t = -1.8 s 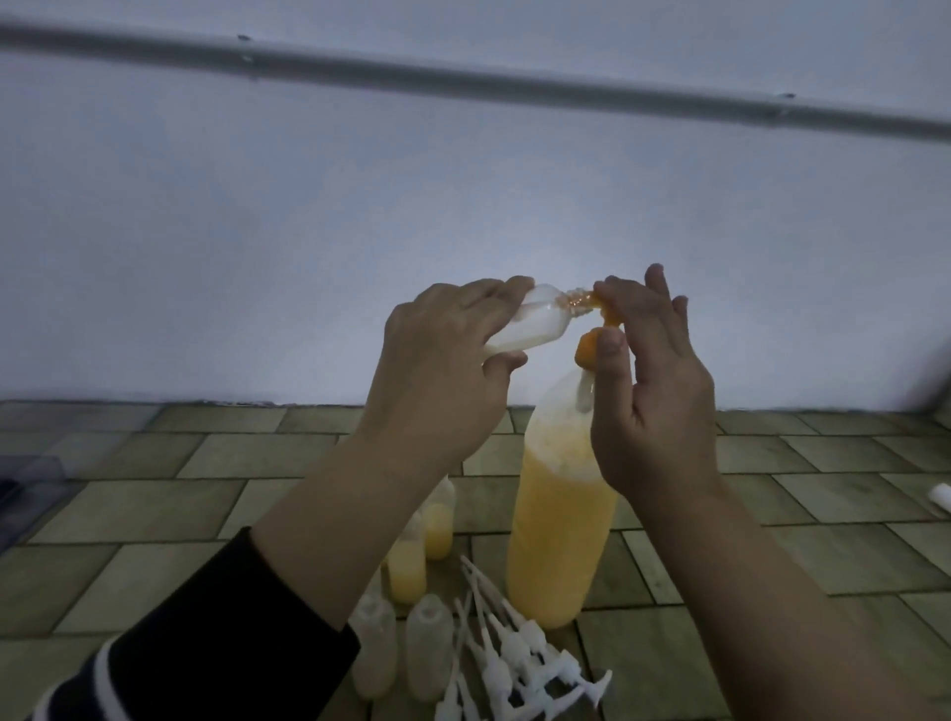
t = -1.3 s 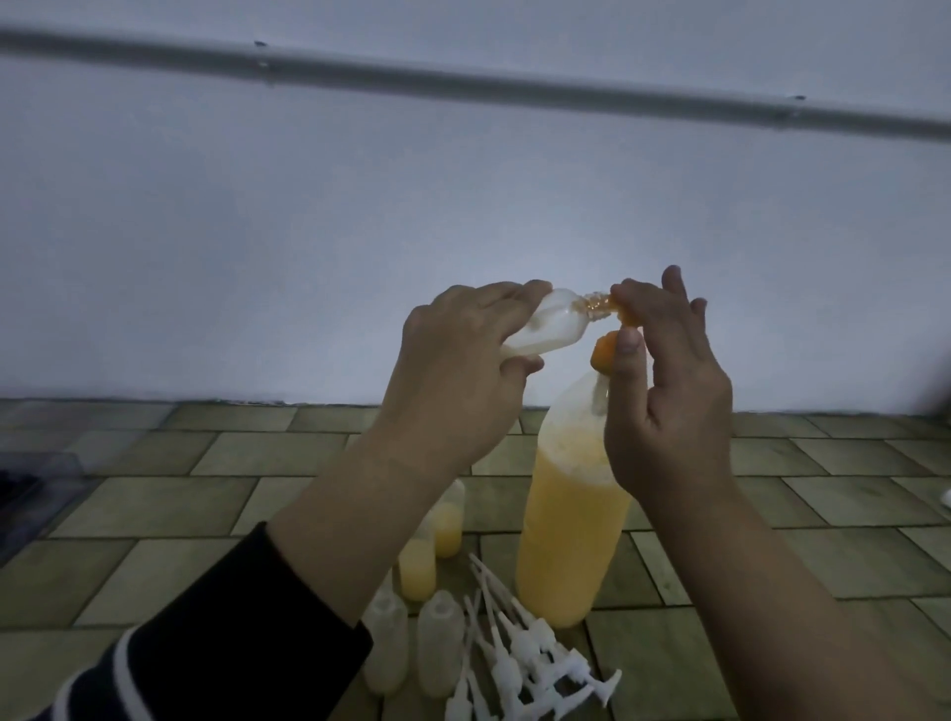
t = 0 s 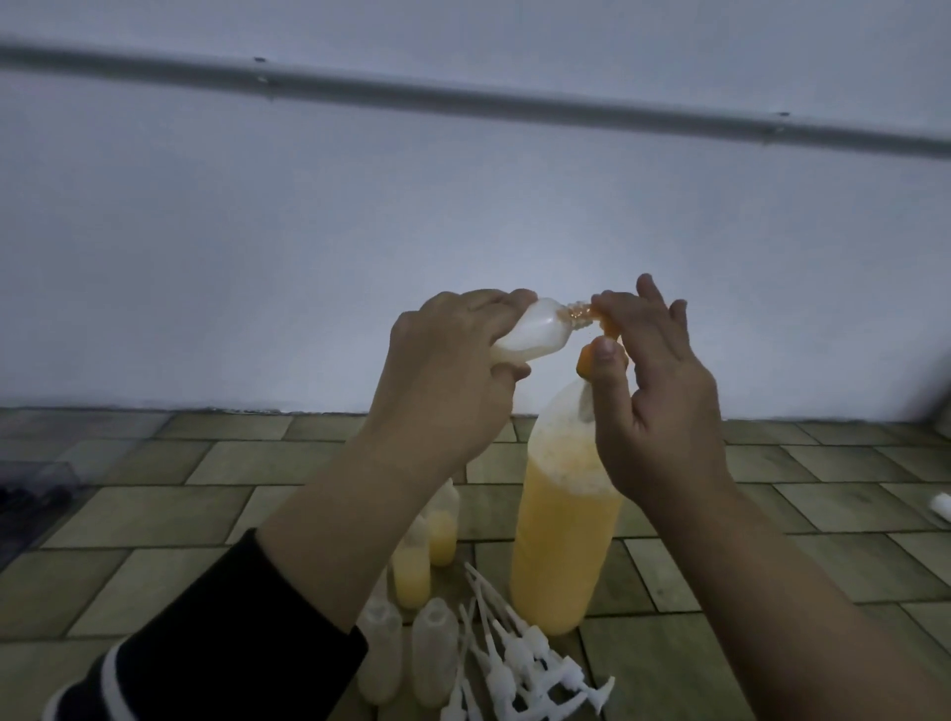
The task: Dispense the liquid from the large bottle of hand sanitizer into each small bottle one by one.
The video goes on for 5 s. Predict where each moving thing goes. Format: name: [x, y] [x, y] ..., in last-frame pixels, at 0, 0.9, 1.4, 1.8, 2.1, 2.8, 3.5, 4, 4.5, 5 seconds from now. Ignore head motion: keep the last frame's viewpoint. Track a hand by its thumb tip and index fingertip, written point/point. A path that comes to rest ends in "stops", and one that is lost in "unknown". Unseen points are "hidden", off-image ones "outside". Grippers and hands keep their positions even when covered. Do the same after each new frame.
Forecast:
small clear plastic bottle: [523, 334] [525, 353] [522, 353] [531, 336] [528, 333] [535, 332] [437, 354] [237, 543] [298, 551] [289, 568]
left hand: [517, 355]/[527, 281] [521, 371]/[529, 299] [521, 371]/[525, 301] [524, 361]/[533, 289] [520, 360]/[528, 288] [528, 362]/[540, 294] [455, 368]/[428, 320] [260, 552]/[245, 505] [302, 559]/[300, 521] outside/[263, 651]
right hand: [609, 330]/[591, 297] [604, 352]/[588, 316] [606, 349]/[589, 312] [621, 335]/[601, 305] [617, 331]/[594, 299] [615, 337]/[604, 302] [608, 299]/[591, 285] [602, 341]/[602, 281] [593, 321]/[599, 269] [608, 316]/[606, 274]

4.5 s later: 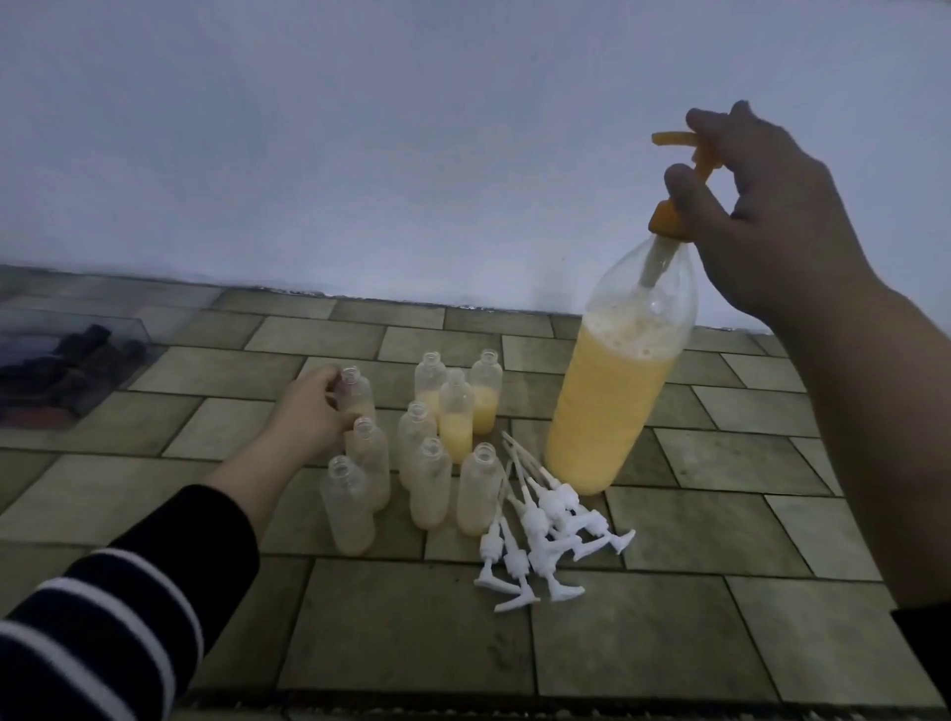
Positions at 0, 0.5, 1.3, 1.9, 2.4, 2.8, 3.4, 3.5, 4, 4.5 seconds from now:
small clear plastic bottle: [348, 507] [348, 506] [530, 211] [597, 168] [607, 165] [606, 169] [611, 169] [610, 179] [608, 190] [607, 194]
left hand: [359, 410]/[356, 379] [364, 536]/[334, 471] [557, 229]/[536, 175] [615, 197]/[606, 125] [624, 191]/[619, 118] [623, 200]/[613, 131] [626, 200]/[623, 128] [625, 210]/[620, 139] [621, 220]/[619, 151] [621, 221]/[616, 148]
right hand: [681, 162]/[693, 108] [700, 155]/[700, 114] [669, 181]/[693, 127] [660, 185]/[687, 135] [681, 165]/[687, 140] [683, 171]/[682, 142] [685, 178]/[695, 140] [672, 195]/[686, 156] [678, 195]/[682, 166] [680, 192]/[678, 164]

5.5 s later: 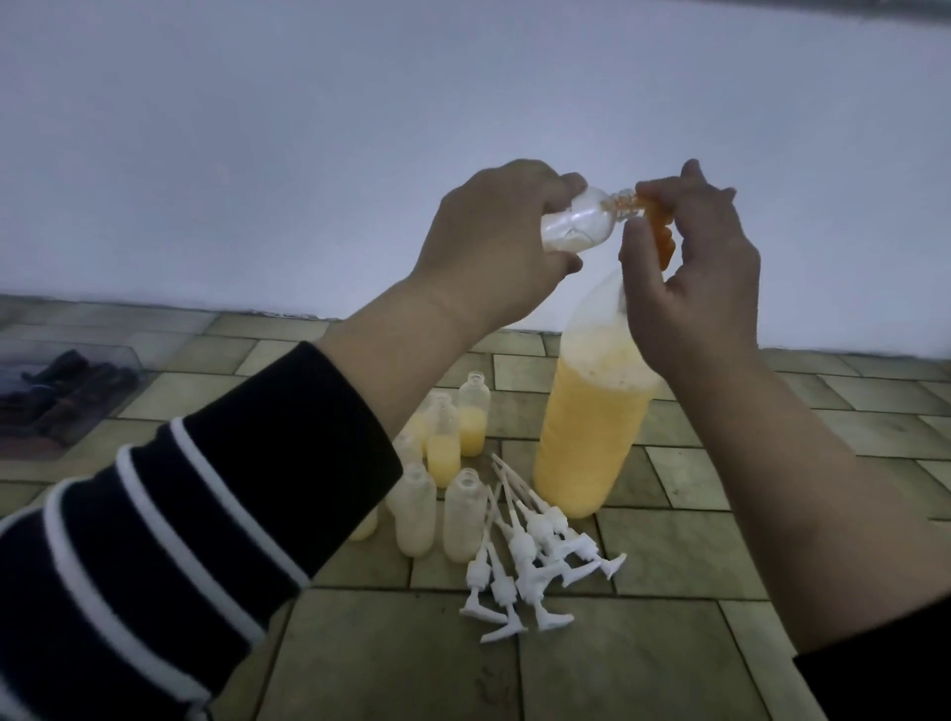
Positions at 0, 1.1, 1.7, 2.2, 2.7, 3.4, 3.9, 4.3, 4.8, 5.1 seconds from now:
small clear plastic bottle: [574, 223] [246, 380] [296, 479] [299, 471] stops
small clear plastic bottle: [364, 523] [364, 523] [364, 523] [364, 523] [328, 489] [314, 304] [535, 224] [578, 200] [578, 198] [573, 222]
left hand: [587, 254]/[583, 179] [296, 366]/[258, 322] [319, 480]/[295, 441] [278, 491]/[273, 470] [371, 484]/[331, 457] [348, 267]/[355, 277] [566, 240]/[534, 197] [604, 220]/[578, 158] [597, 219]/[581, 161] [594, 245]/[582, 181]
right hand: [640, 219]/[637, 190] [669, 191]/[670, 148] [669, 192]/[668, 150] [669, 189]/[665, 151] [671, 190]/[669, 152] [667, 196]/[667, 158] [666, 201]/[668, 160] [663, 206]/[667, 164] [657, 194]/[660, 169] [648, 227]/[652, 195]

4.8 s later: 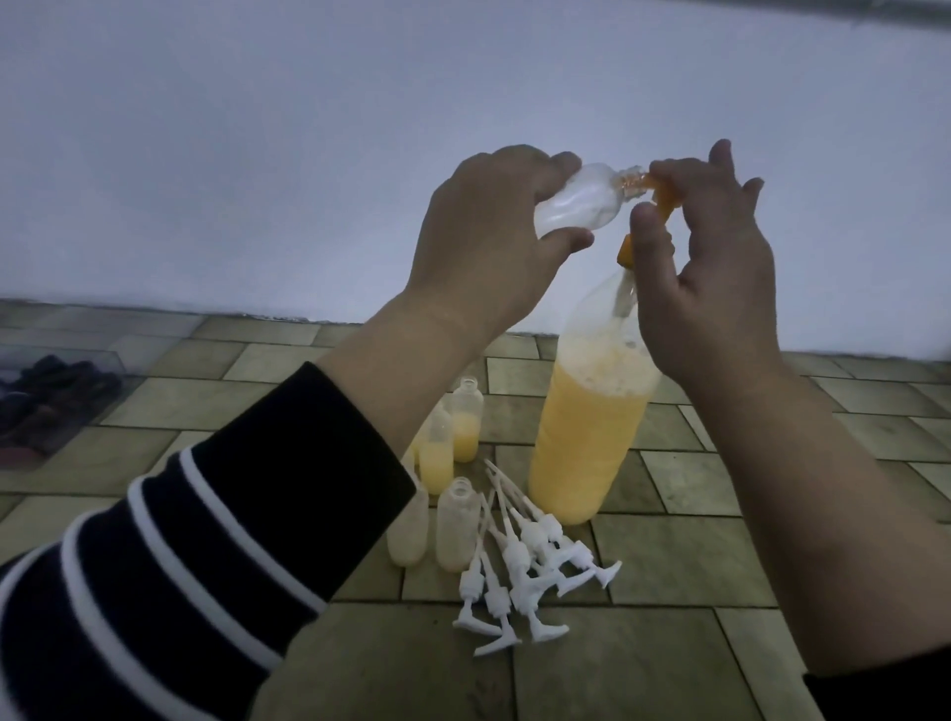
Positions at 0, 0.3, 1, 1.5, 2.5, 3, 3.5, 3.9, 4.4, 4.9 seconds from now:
small clear plastic bottle: [574, 204] [569, 228] [575, 205] [578, 210] [576, 213] [582, 216] [580, 221] [522, 194] [296, 490] [312, 523]
left hand: [593, 225]/[576, 164] [590, 250]/[577, 185] [584, 230]/[578, 165] [589, 230]/[581, 164] [581, 239]/[582, 169] [586, 237]/[589, 167] [582, 245]/[585, 182] [521, 230]/[513, 165] [329, 459]/[315, 439] [351, 521]/[320, 457]
right hand: [654, 199]/[657, 173] [645, 233]/[649, 200] [658, 198]/[655, 175] [668, 206]/[661, 179] [664, 215]/[655, 181] [660, 221]/[658, 185] [651, 237]/[651, 196] [659, 208]/[662, 163] [647, 223]/[666, 157] [655, 220]/[671, 156]

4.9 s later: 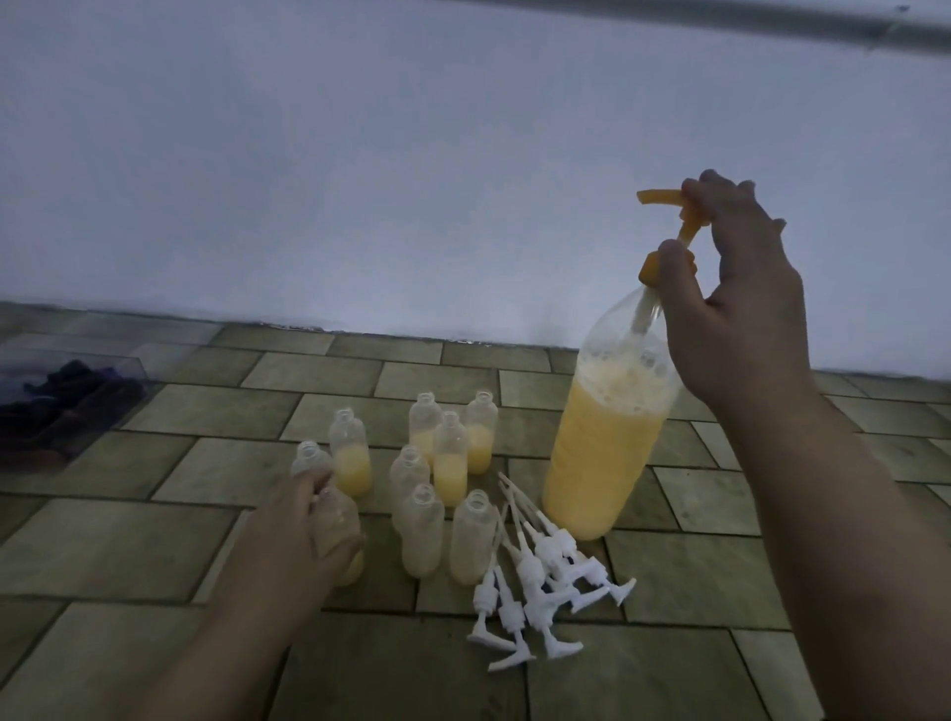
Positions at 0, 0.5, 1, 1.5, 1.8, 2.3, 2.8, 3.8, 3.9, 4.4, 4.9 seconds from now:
small clear plastic bottle: [339, 534] [367, 572] stops
small clear plastic bottle: [409, 480] [409, 480] [407, 480] [490, 260] [558, 252] [599, 222] [603, 221] [616, 217] [619, 221] [617, 229] [619, 231]
left hand: [368, 531]/[338, 467] [388, 470]/[429, 425] [414, 485]/[427, 442] [480, 207]/[490, 220] [578, 259]/[551, 240] [606, 246]/[603, 191] [609, 237]/[606, 192] [617, 238]/[620, 194] [621, 240]/[623, 199] [620, 247]/[622, 203] [623, 252]/[626, 205]
right hand: [678, 242]/[693, 180] [681, 243]/[694, 180] [687, 242]/[693, 182] [675, 242]/[684, 190] [663, 248]/[684, 171] [658, 259]/[676, 190] [675, 267]/[670, 193] [671, 251]/[674, 195] [668, 248]/[679, 199] [665, 238]/[675, 208] [673, 239]/[679, 212]

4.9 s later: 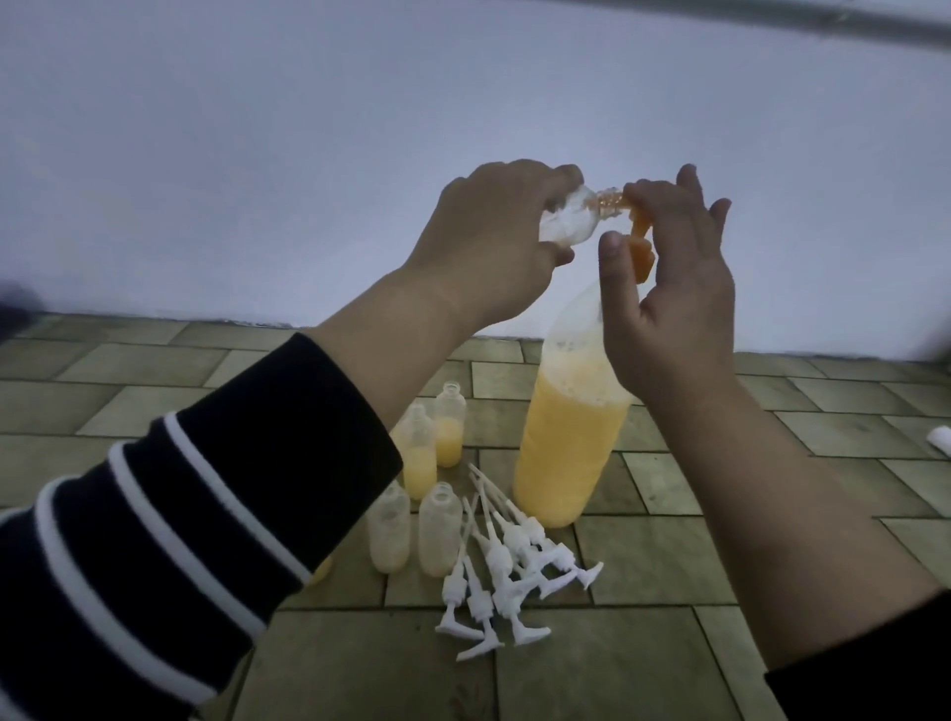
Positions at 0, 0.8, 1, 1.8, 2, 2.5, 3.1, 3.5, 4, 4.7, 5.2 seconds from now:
small clear plastic bottle: [566, 219] [553, 221] [562, 232] [560, 226] [549, 210] [352, 375] [368, 469] [359, 471] [359, 471] [359, 471] hidden
small clear plastic bottle: [389, 528] [389, 528] [389, 528] [389, 528] [389, 528] [389, 528] [389, 528] [389, 528] [396, 532] [452, 307] [552, 226]
left hand: [574, 240]/[576, 193] [563, 237]/[563, 201] [571, 247]/[574, 208] [567, 239]/[572, 192] [561, 229]/[561, 176] [386, 366]/[364, 339] [379, 463]/[386, 423] [346, 438]/[370, 392] [403, 524]/[404, 479] [453, 252]/[459, 259] [579, 230]/[558, 196]
right hand: [619, 226]/[628, 198] [622, 218]/[615, 193] [623, 242]/[626, 206] [635, 212]/[618, 197] [635, 162]/[605, 201] [626, 197]/[628, 165] [638, 193]/[627, 167] [639, 194]/[629, 169] [642, 199]/[631, 173] [612, 223]/[624, 176] [630, 210]/[623, 179]

